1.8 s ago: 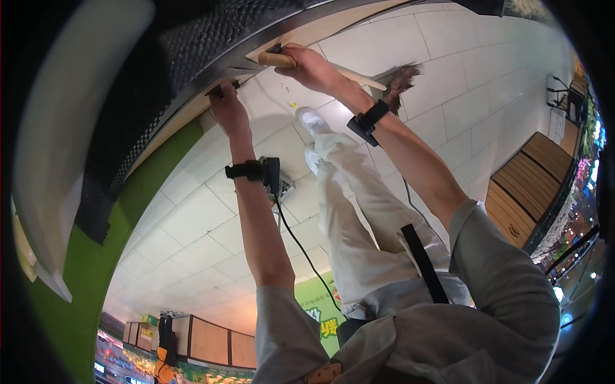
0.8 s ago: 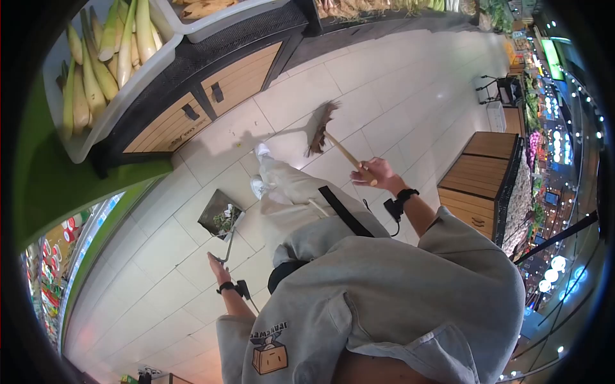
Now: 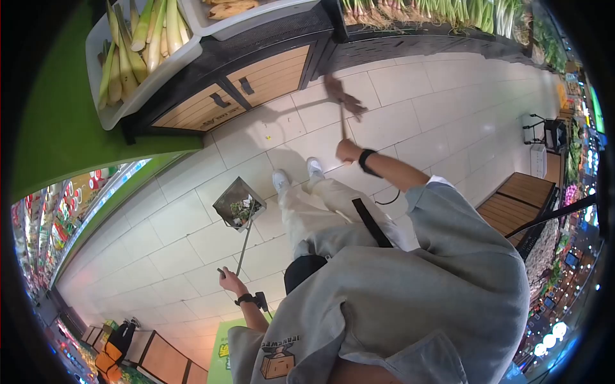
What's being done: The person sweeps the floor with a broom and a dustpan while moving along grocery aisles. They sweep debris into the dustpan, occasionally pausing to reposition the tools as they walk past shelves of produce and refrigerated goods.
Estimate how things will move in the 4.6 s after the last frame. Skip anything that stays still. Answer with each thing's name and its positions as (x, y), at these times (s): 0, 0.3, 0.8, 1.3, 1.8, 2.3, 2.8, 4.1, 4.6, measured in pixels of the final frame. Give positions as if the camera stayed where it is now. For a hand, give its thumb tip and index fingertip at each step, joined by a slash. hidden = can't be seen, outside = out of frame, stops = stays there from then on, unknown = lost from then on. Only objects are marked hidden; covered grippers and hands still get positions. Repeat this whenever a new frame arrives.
wooden-handled broom with brown bristles: (343, 120) (334, 144) (353, 138) (276, 167) (344, 182) (316, 201) (334, 204) (202, 191) (229, 163)
long-handled metal dustpan: (240, 205) (255, 219) (253, 228) (218, 225) (198, 219) (207, 234) (219, 234) (192, 214) (199, 198)
left hand: (223, 267)/(230, 274) (229, 264)/(237, 269) (230, 281)/(237, 286) (186, 262)/(194, 275) (161, 261)/(168, 273) (163, 276)/(169, 290) (170, 289)/(178, 303) (157, 231)/(163, 240) (172, 213)/(173, 217)
right hand: (345, 159)/(346, 156) (351, 194)/(352, 190) (373, 173)/(378, 176) (312, 203)/(317, 204) (350, 218)/(354, 223) (329, 250)/(334, 251) (333, 247)/(335, 244) (221, 224)/(225, 227) (242, 211)/(243, 213)

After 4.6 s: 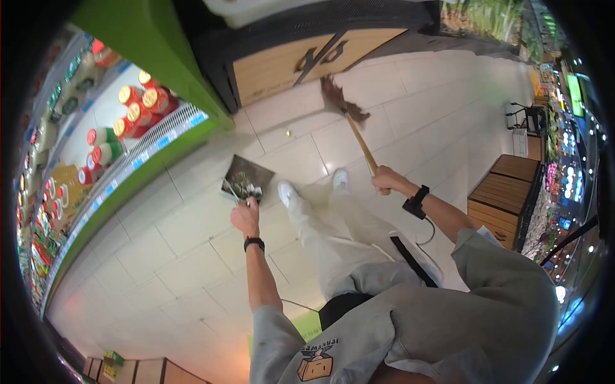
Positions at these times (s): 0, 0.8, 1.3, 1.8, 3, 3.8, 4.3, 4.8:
wooden-handled broom with brown bristles: (356, 131) (306, 180) (303, 182) (292, 202) (294, 200) (293, 206) (276, 211) (305, 213)
long-handled metal dustpan: (247, 180) (250, 180) (246, 182) (241, 189) (233, 212) (234, 208) (231, 208) (245, 208)
left hand: (247, 199)/(244, 205) (250, 195)/(247, 202) (249, 193)/(246, 199) (244, 200)/(242, 207) (234, 233)/(233, 240) stops
right hand: (376, 182)/(378, 185) (373, 237)/(371, 232) (377, 231)/(375, 228) (355, 247)/(356, 242) (360, 241)/(359, 236) (340, 245)/(340, 239) (325, 253)/(325, 250) (352, 259)/(351, 255)

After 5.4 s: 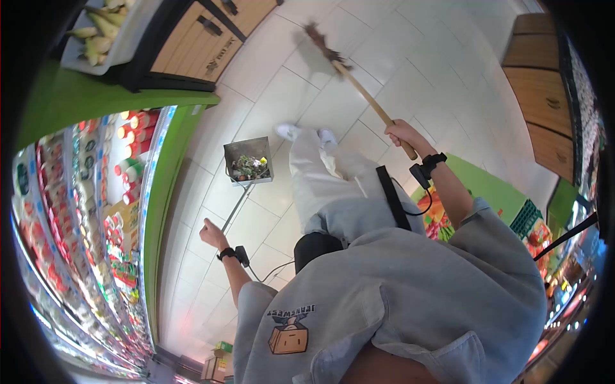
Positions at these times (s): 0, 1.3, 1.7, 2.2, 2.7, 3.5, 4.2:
wooden-handled broom with brown bristles: (360, 89) (217, 251) (223, 238) (183, 255) (178, 293) (175, 279) (169, 305)
long-handled metal dustpan: (249, 162) (243, 293) (225, 293) (207, 303) (208, 313) (209, 321) (194, 324)
left hand: (205, 219)/(213, 230) (258, 315)/(266, 318) (247, 325)/(254, 327) (234, 335)/(239, 338) (231, 339)/(235, 341) (228, 341)/(231, 343) (209, 343)/(212, 346)
right hand: (387, 132)/(389, 133) (240, 249)/(241, 249) (234, 239)/(232, 237) (193, 266)/(193, 265) (182, 290)/(181, 288) (186, 282)/(186, 282) (182, 306)/(181, 308)

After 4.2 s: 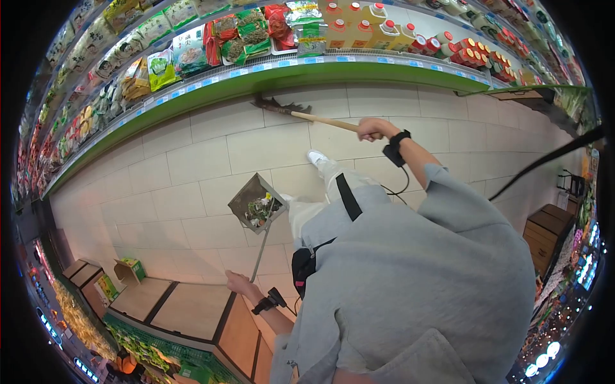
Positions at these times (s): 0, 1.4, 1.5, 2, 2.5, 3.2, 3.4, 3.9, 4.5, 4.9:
wooden-handled broom with brown bristles: (314, 118) (190, 128) (185, 124) (217, 131) (136, 158) (132, 158) (127, 156) (117, 144) (82, 179) (83, 182)
long-handled metal dustpan: (258, 204) (166, 197) (162, 191) (144, 173) (119, 198) (103, 203) (97, 195) (77, 192) (76, 216) (70, 216)
left hand: (227, 270)/(234, 279) (139, 247)/(141, 255) (133, 239)/(135, 247) (115, 226)/(116, 234) (113, 239)/(114, 246) (98, 235)/(101, 241) (91, 231)/(93, 237) (74, 234)/(74, 238) (74, 240)/(76, 245) (69, 241)/(71, 245)
right hand: (362, 140)/(365, 137) (188, 152)/(190, 152) (193, 146)/(195, 146) (217, 159)/(217, 158) (138, 179)/(138, 179) (136, 171)/(137, 169) (131, 172)/(131, 170) (119, 158)/(118, 158) (87, 188)/(87, 187) (86, 195)/(85, 194)

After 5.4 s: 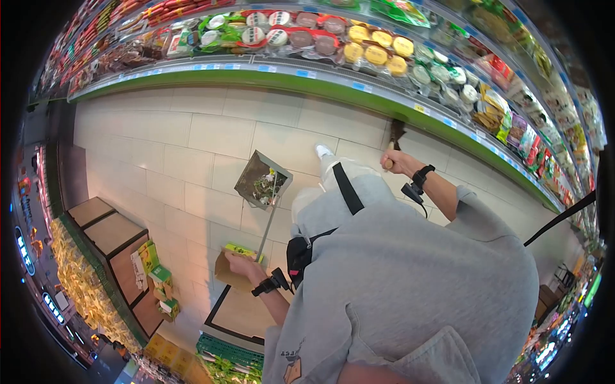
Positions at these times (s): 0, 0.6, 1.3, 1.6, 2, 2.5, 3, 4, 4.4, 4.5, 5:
wooden-handled broom with brown bristles: (392, 145) (255, 119) (237, 112) (177, 103) (149, 106) (128, 113) (114, 105) (84, 113) (85, 116) (85, 114) (73, 113)
long-handled metal dustpan: (263, 180) (194, 170) (151, 161) (132, 155) (118, 151) (107, 147) (97, 128) (82, 149) (74, 159) (73, 158) (69, 149)
left hand: (229, 251)/(238, 251) (170, 223)/(176, 232) (128, 199)/(129, 205) (114, 198)/(115, 204) (104, 184)/(104, 189) (95, 167)/(94, 172) (79, 160)/(78, 164) (74, 177)/(73, 180) (70, 180)/(70, 181) (68, 180)/(67, 180) (61, 176)/(61, 177)
right hand: (382, 158)/(385, 157) (274, 135)/(277, 132) (234, 128)/(234, 127) (175, 120)/(174, 118) (151, 111)/(152, 109) (131, 129)/(131, 126) (118, 118)/(118, 115) (87, 112)/(87, 112) (86, 116)/(85, 114) (85, 115)/(84, 114) (73, 116)/(73, 115)

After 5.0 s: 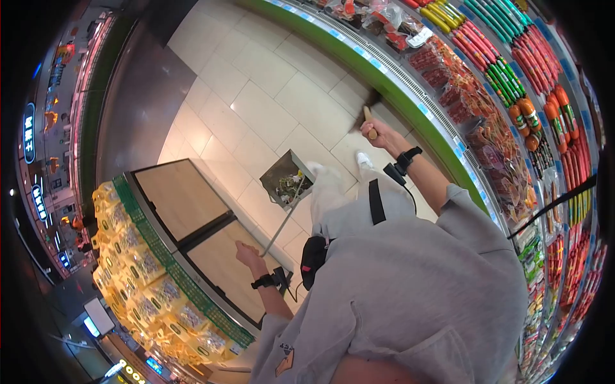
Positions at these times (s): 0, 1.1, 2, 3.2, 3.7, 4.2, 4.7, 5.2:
wooden-handled broom with brown bristles: (368, 115) (330, 98) (220, 9) (175, 1) outside (218, 8) (197, 6) (220, 9)
long-handled metal dustpan: (287, 180) (200, 130) (170, 45) (164, 48) (169, 45) (167, 26) (162, 20) (169, 31)
left hand: (238, 240)/(244, 249) (179, 157)/(180, 163) (142, 76)/(142, 80) (129, 76)/(129, 76) (129, 62)/(128, 62) (137, 45)/(136, 47) (137, 36)/(136, 39) (141, 40)/(140, 42)
right hand: (363, 124)/(368, 124) (333, 93)/(338, 94) (224, 13)/(226, 12) (177, 7)/(178, 7) outside (210, 20)/(214, 21) (198, 15)/(200, 16) (221, 22)/(226, 25)

